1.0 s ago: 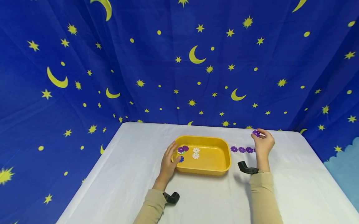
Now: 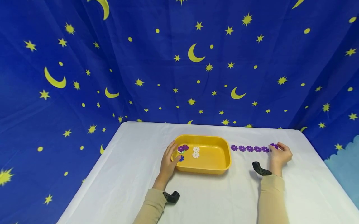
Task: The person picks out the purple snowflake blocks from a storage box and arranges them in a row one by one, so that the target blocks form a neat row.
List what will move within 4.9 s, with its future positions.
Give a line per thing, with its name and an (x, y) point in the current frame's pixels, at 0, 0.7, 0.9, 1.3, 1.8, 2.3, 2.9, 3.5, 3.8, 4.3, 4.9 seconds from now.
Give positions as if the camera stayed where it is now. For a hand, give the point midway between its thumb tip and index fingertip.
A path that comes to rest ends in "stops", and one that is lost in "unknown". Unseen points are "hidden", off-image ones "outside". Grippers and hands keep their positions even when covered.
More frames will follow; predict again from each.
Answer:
right hand: (274, 144) (276, 148) (276, 148) (278, 148) (277, 146) (269, 138) (255, 131) (239, 128) (232, 128) (218, 130) (204, 134)

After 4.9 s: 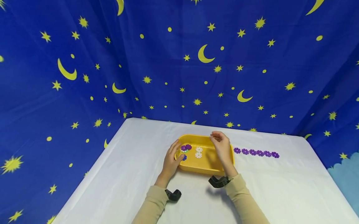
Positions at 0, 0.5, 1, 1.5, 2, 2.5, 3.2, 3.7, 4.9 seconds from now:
purple snowflake block: (188, 147) (188, 147) (188, 147) (188, 147) (188, 147) (189, 148) (189, 149) (188, 145) (190, 139)
right hand: (210, 135) (201, 137) (192, 140) (188, 144) (186, 147) (187, 149) (186, 149) (186, 145) (188, 139)

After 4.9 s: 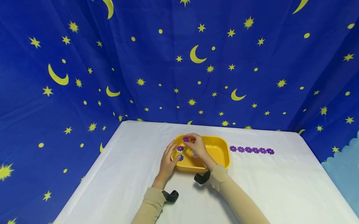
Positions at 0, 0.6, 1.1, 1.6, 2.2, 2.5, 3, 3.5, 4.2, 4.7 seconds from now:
purple snowflake block: (186, 139) (190, 137) (201, 134) (215, 129) (242, 128) (256, 130) (272, 137) (282, 146) (280, 152) (278, 152)
right hand: (183, 139) (188, 137) (198, 133) (213, 129) (241, 127) (256, 129) (271, 135) (281, 145) (282, 151) (282, 153)

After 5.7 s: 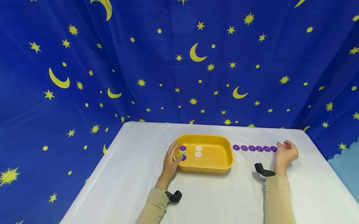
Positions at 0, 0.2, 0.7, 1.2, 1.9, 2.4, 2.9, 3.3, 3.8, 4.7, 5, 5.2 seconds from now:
right hand: (282, 141) (279, 137) (262, 128) (248, 124) (229, 125) (214, 129) (203, 132) (193, 134) (184, 138) (180, 147) stops

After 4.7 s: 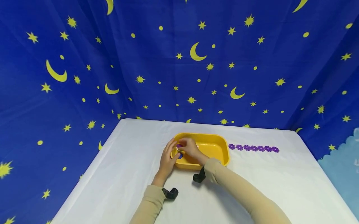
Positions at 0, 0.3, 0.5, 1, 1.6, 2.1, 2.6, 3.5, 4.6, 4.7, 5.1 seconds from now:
purple snowflake block: (179, 146) (180, 147) (181, 147) (181, 147) (183, 141) (189, 135) (197, 132) (222, 131) (259, 134) (261, 135) (272, 138)
right hand: (177, 145) (178, 146) (179, 147) (178, 147) (180, 141) (186, 135) (195, 131) (220, 130) (258, 132) (261, 133) (272, 136)

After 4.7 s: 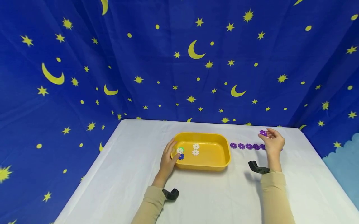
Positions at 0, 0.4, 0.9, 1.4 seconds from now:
purple snowflake block: (263, 133) (275, 136) (288, 142) (289, 148)
right hand: (263, 131) (274, 135) (286, 140) (288, 145)

